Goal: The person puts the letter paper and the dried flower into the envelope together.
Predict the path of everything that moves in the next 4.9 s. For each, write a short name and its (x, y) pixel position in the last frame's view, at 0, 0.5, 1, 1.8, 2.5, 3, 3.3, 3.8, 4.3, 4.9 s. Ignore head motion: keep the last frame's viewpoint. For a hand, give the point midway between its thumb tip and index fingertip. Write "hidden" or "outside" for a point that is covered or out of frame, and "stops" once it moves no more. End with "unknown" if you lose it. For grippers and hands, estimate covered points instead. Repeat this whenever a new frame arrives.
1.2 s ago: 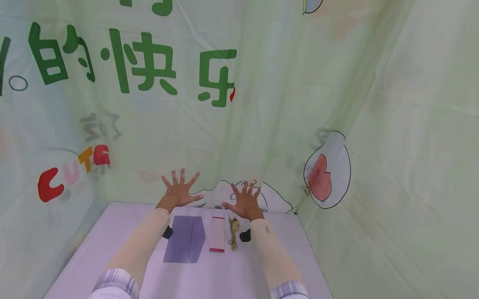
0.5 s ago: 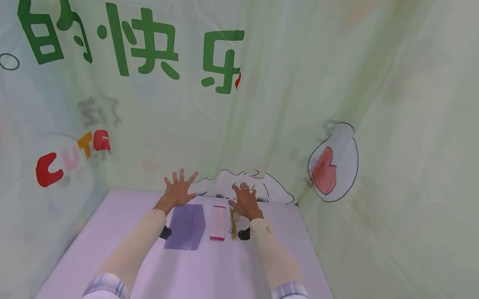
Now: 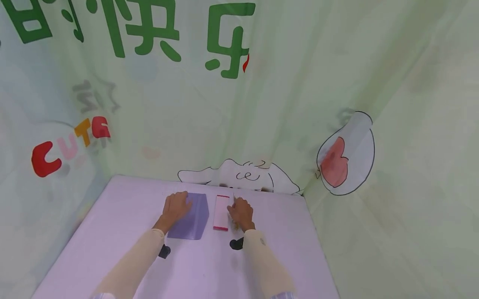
white letter paper with red borders: (222, 213) (222, 213) (222, 213) (221, 212) (213, 207) (207, 215) (204, 215) (202, 216) (199, 215) (197, 210)
left hand: (199, 201) (201, 207) (208, 215) stops
right hand: (241, 207) (238, 215) (237, 215) (240, 214) (231, 210) (224, 217) (220, 217) (217, 217) (213, 217) (208, 216)

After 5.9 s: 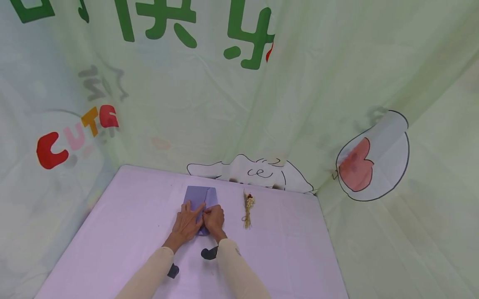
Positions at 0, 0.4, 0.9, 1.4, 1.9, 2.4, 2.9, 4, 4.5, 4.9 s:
small dried flower bouquet: (249, 209) (249, 209) (249, 209) (250, 209) (250, 210) (249, 209) (246, 207) (213, 206) (211, 208) (207, 205)
right hand: (215, 212) (230, 203) (260, 207) (259, 212) (259, 213) (259, 213) (255, 210) (224, 209) (220, 210) (214, 211)

